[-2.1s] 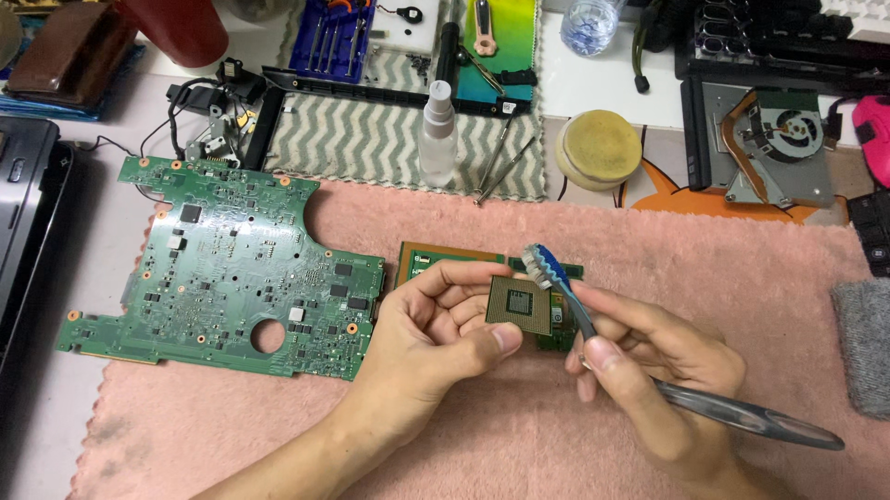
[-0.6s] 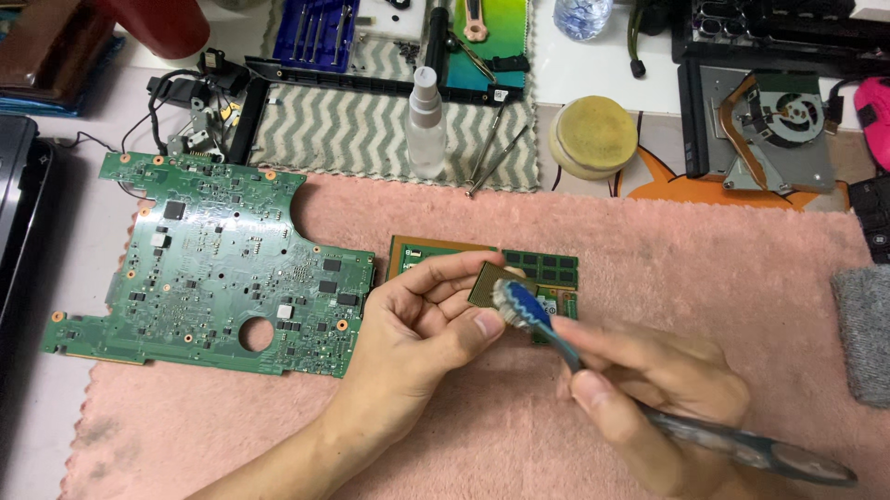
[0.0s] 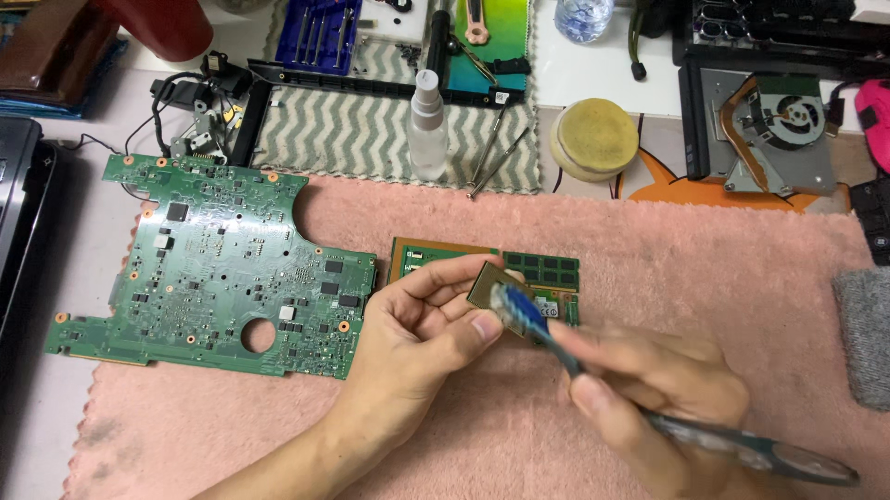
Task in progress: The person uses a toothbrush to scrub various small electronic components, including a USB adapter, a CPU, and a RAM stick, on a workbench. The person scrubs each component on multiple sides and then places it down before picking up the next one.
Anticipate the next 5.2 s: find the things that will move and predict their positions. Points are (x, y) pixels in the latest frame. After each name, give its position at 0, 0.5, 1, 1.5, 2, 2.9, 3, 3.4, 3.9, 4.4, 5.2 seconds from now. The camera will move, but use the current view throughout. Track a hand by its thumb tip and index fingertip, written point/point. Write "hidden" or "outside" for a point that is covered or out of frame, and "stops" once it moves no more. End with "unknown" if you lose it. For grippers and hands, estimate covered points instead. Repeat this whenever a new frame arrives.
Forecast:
blue and gray toothbrush: (654, 419) (656, 387) (651, 385) (638, 402) (643, 401) (662, 399) (654, 408) (658, 414) (651, 417) (654, 416) (676, 405)
square CPU chip: (498, 293) (501, 288) (502, 280) (509, 279) (507, 279) (513, 285) (529, 313) (542, 331) (528, 304) (515, 294) (481, 262)
left hand: (494, 322)/(493, 266) (487, 308)/(500, 261) (492, 310)/(502, 249) (498, 313)/(515, 258) (496, 310)/(507, 253) (502, 312)/(514, 254) (523, 335)/(539, 275) (531, 346)/(547, 299) (517, 328)/(537, 273) (508, 318)/(523, 266) (468, 276)/(494, 234)
right hand: (577, 383)/(559, 330) (583, 336)/(568, 289) (579, 339)/(564, 295) (569, 357)/(548, 317) (574, 353)/(555, 306) (594, 350)/(587, 297) (585, 362)/(575, 311) (584, 366)/(575, 310) (579, 375)/(561, 323) (581, 381)/(563, 329) (607, 363)/(591, 311)

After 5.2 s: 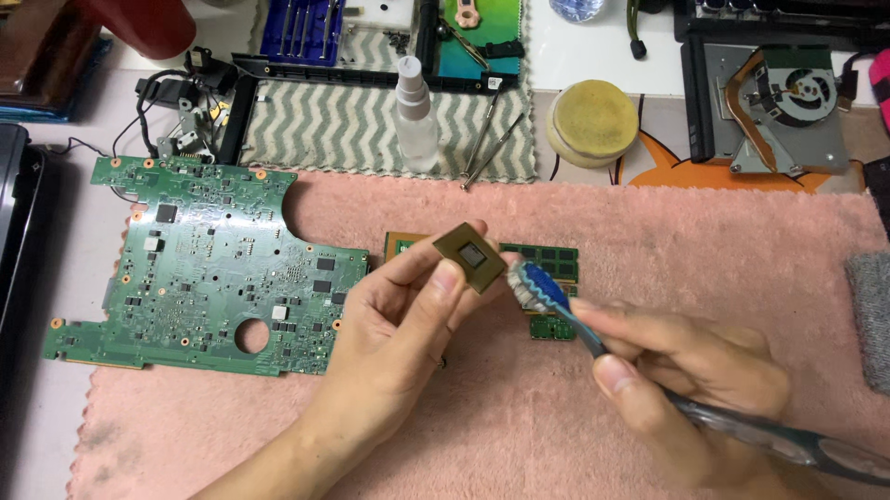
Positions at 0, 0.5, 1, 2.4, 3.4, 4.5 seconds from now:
blue and gray toothbrush: (674, 400) (660, 409) (662, 405) (655, 393) (659, 389) (642, 391)
square CPU chip: (470, 257) (530, 321) (475, 258) (512, 294) (541, 324) (502, 273)
left hand: (454, 273)/(484, 227) (517, 340)/(534, 276) (458, 275)/(492, 228) (498, 317)/(509, 261) (517, 357)/(531, 292) (499, 311)/(487, 239)
right hand: (603, 357)/(586, 304) (584, 363)/(564, 308) (588, 358)/(569, 307) (584, 344)/(568, 297) (587, 339)/(576, 292) (567, 342)/(561, 281)

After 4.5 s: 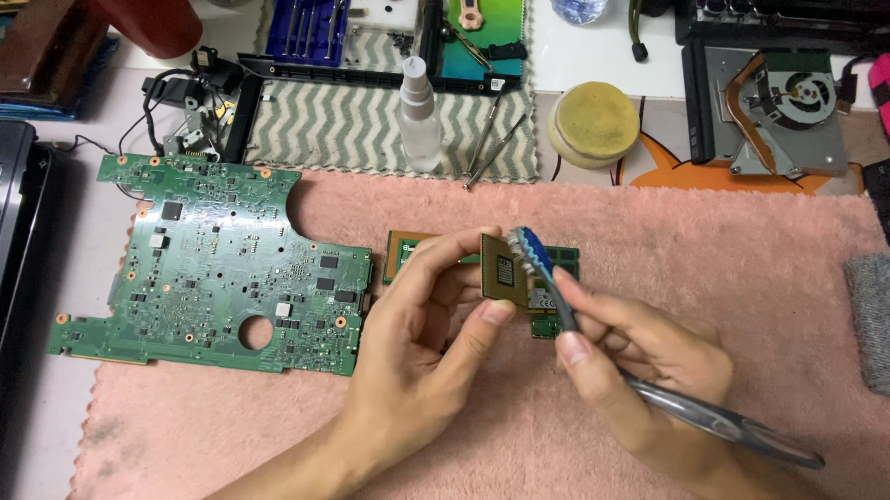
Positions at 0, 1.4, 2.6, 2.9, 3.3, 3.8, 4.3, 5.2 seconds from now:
blue and gray toothbrush: (642, 389) (647, 391) (651, 391) (631, 408) (664, 404) (642, 413) (659, 384) (674, 360)
square CPU chip: (505, 271) (521, 300) (524, 288) (496, 271) (493, 260) (491, 263) (520, 282) (468, 253)
left hand: (502, 309)/(491, 238) (528, 343)/(507, 268) (528, 334)/(510, 260) (506, 314)/(482, 242) (496, 308)/(476, 236) (492, 298)/(477, 234) (523, 317)/(511, 248) (477, 290)/(476, 210)
right hand: (568, 341)/(563, 280) (573, 341)/(568, 277) (582, 335)/(576, 267) (557, 355)/(549, 297) (596, 351)/(583, 296) (562, 372)/(547, 308) (583, 339)/(569, 276) (610, 318)/(598, 258)

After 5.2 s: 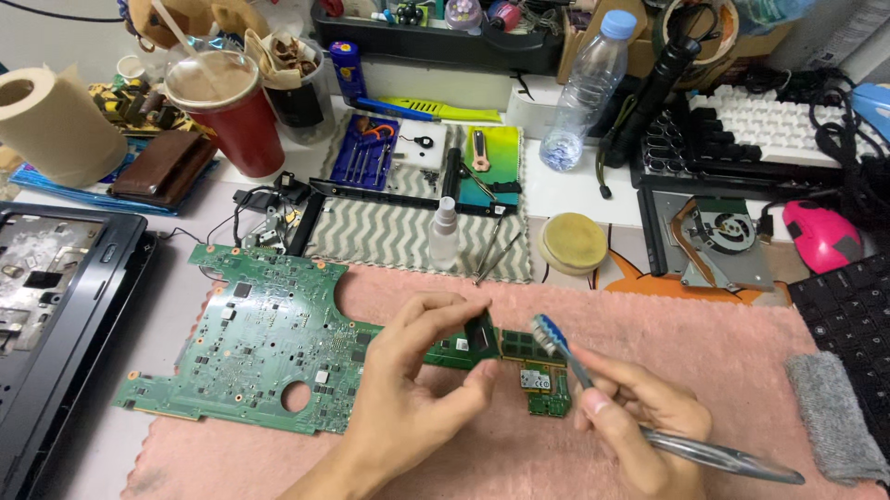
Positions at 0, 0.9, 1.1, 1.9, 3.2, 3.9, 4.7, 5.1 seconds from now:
blue and gray toothbrush: (642, 435) (602, 442) (608, 437) (611, 420) (675, 414) (621, 351) (627, 386) (658, 415)
square CPU chip: (481, 336) (503, 340) (506, 357) (500, 350) (498, 356) (386, 262) (399, 250) (399, 250)
small green USB port board: hidden hidden hidden hidden hidden (424, 415) (430, 413) (444, 426)
left hand: (487, 365)/(488, 305) (494, 361)/(508, 325) (502, 373)/(513, 337) (492, 367)/(499, 332) (472, 363)/(516, 319) (383, 285)/(387, 213) (432, 448)/(423, 387) (433, 430)/(441, 415)
right hand: (590, 397)/(579, 348) (547, 410)/(528, 370) (555, 407)/(535, 362) (558, 389)/(537, 350) (611, 364)/(605, 328) (624, 358)/(612, 324) (616, 380)/(603, 341) (614, 375)/(605, 344)

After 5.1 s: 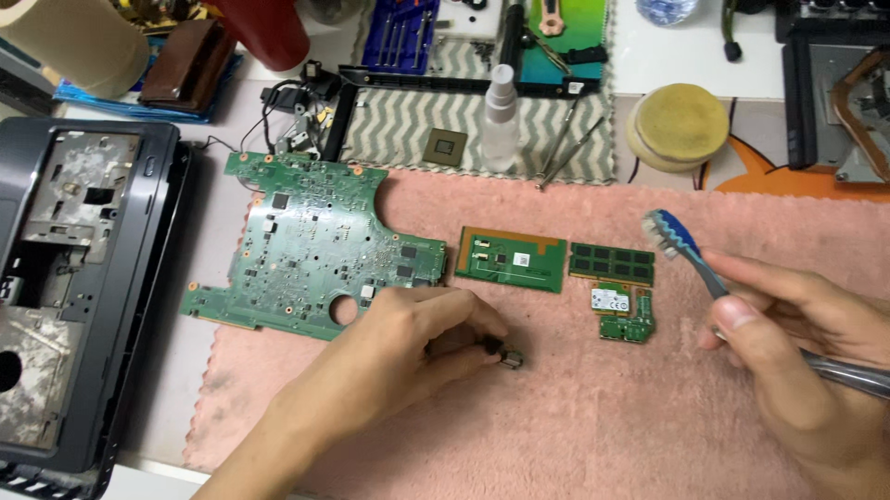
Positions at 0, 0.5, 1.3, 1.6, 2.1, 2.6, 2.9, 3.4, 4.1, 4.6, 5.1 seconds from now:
blue and gray toothbrush: (786, 351) (805, 373) (690, 381) (698, 382) (659, 379) (675, 372) (676, 370) (692, 371) (689, 379) (732, 355) (665, 389)
small green USB port board: (501, 351) (575, 304) (576, 291) (586, 304) (588, 315) (587, 326) (582, 323) (568, 316) (570, 320) (568, 300) (572, 281)
left hand: (489, 356)/(497, 341) (557, 319)/(580, 276) (563, 320)/(583, 260) (573, 333)/(599, 280) (562, 315)/(567, 288) (559, 301)/(570, 308) (549, 291)/(564, 308) (537, 284)/(555, 308) (538, 289)/(543, 311) (538, 298)/(558, 272) (568, 314)/(577, 242)
right hand: (725, 299)/(716, 260) (729, 317)/(726, 264) (635, 364)/(619, 318) (645, 368)/(627, 330) (616, 338)/(601, 311) (624, 331)/(609, 311) (625, 330)/(601, 306) (633, 338)/(612, 309) (630, 339)/(613, 318) (667, 312)/(652, 279) (612, 356)/(612, 307)

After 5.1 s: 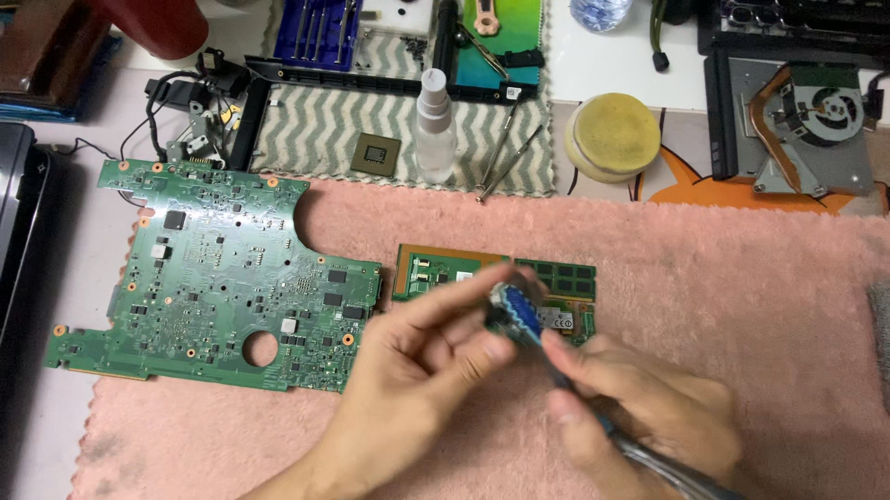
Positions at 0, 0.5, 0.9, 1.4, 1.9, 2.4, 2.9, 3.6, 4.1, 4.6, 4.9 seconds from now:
blue and gray toothbrush: (609, 428) (642, 443) (653, 437) (636, 425) (654, 424) (650, 432) (661, 448) (665, 388) (654, 416) (639, 415) (648, 407)
small green USB port board: (512, 311) (499, 303) (502, 307) (504, 315) (496, 307) (516, 323) (485, 292) (518, 327) (522, 329) (515, 331) (515, 333)
left hand: (509, 351)/(515, 268) (503, 342)/(489, 263) (511, 354)/(486, 269) (503, 358)/(495, 278) (491, 332)/(502, 267) (513, 355)/(521, 278) (488, 335)/(474, 252) (474, 322)/(546, 307) (478, 334)/(530, 268) (480, 340)/(530, 297) (482, 331)/(539, 319)
right hand: (555, 392)/(554, 338) (564, 400)/(551, 358) (579, 396)/(555, 349) (564, 380)/(549, 349) (582, 375)/(565, 345) (566, 380)/(550, 348) (576, 406)/(558, 376) (659, 379)/(648, 316) (606, 395)/(604, 340) (580, 390)/(569, 348) (586, 383)/(570, 339)

